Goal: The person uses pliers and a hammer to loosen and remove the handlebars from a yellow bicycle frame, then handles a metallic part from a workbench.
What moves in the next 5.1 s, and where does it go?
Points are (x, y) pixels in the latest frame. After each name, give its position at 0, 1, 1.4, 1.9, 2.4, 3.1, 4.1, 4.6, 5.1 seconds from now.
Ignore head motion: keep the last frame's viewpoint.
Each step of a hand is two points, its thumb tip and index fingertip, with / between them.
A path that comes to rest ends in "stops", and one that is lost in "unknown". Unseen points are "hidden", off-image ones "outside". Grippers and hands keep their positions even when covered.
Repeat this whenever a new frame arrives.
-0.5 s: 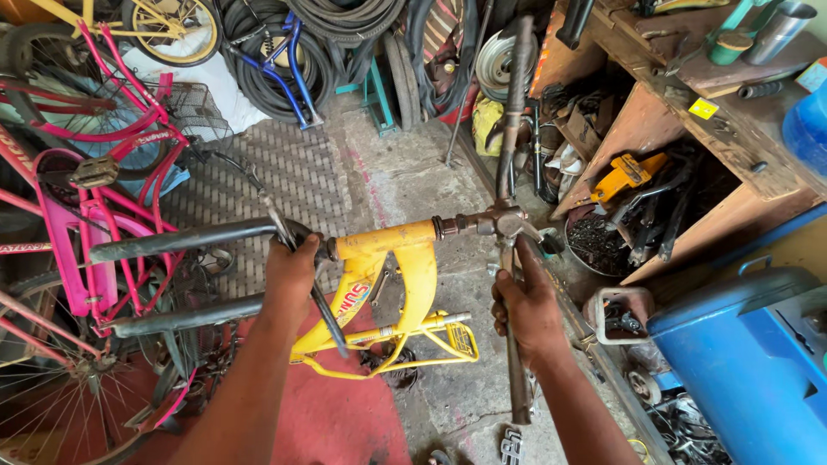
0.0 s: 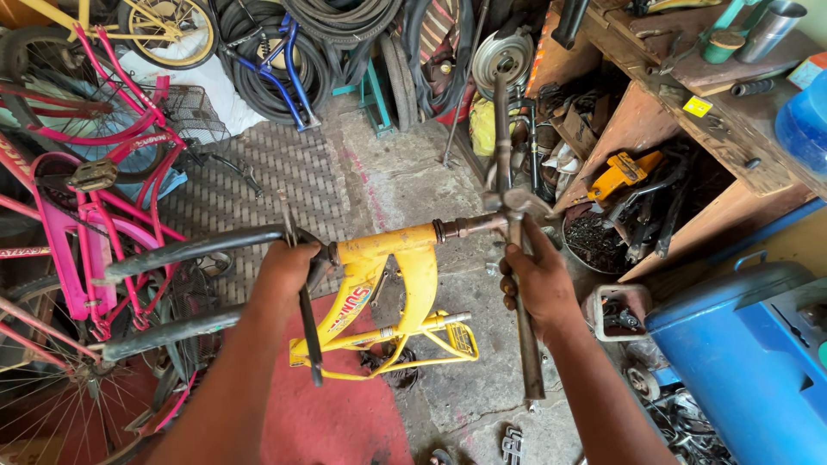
rusty handlebars: (503, 200) (540, 258) (520, 244) (508, 183) (533, 146) (558, 179) (566, 190) (530, 154) (527, 142)
metal-handled hammer: (525, 291) (544, 291) (547, 255) (542, 253) (535, 240) (525, 248) (523, 294) (519, 324) (519, 317)
long metal pliers: (302, 291) (303, 279) (256, 275) (259, 233) (257, 284) (285, 348) (292, 335) (268, 282) (274, 280)
left hand: (316, 245)/(320, 252) (321, 235)/(313, 240) (299, 230)/(298, 228) (280, 248)/(264, 243) (276, 277)/(269, 245) (288, 324)/(268, 295) (296, 316)/(278, 274) (292, 279)/(267, 254) (290, 279)/(265, 257)
right hand: (509, 253)/(528, 215) (519, 234)/(528, 239) (527, 211)/(543, 214) (518, 217)/(535, 211) (518, 212)/(538, 192) (525, 218)/(537, 209) (520, 256)/(531, 259) (514, 277)/(506, 273) (524, 268)/(534, 246)

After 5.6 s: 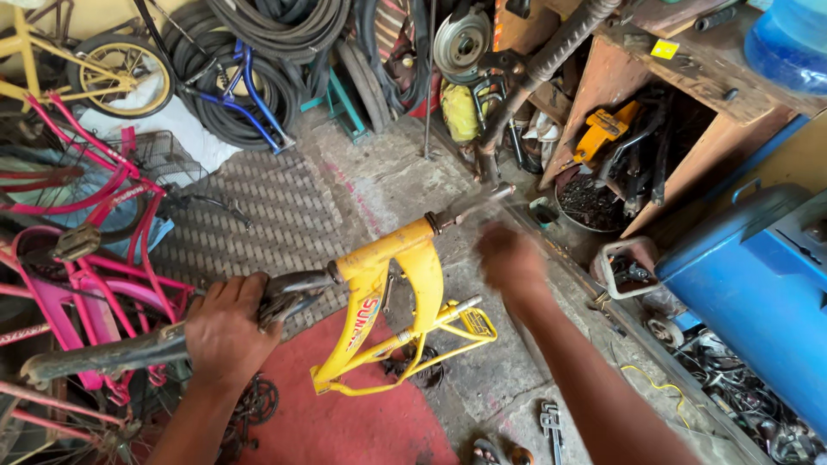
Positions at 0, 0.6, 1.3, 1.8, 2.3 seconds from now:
yellow bicycle frame with black fork: (384, 266) (380, 261) (378, 259) (388, 256) (395, 300)
rusty handlebars: (504, 114) (479, 110) (523, 226) (531, 234) (534, 238)
metal-handled hammer: (519, 304) (527, 294) (499, 286) (517, 302) (611, 327)
long metal pliers: (277, 309) (259, 279) (264, 262) (254, 252) (371, 228)
left hand: (275, 319)/(260, 282) (284, 281)/(257, 264) (288, 272)/(277, 276) (280, 250)/(266, 252) (395, 240)/(388, 215)
right hand: (482, 245)/(479, 245) (511, 236)/(502, 242) (474, 240)/(470, 239) (490, 254)/(488, 246) (603, 282)/(600, 283)

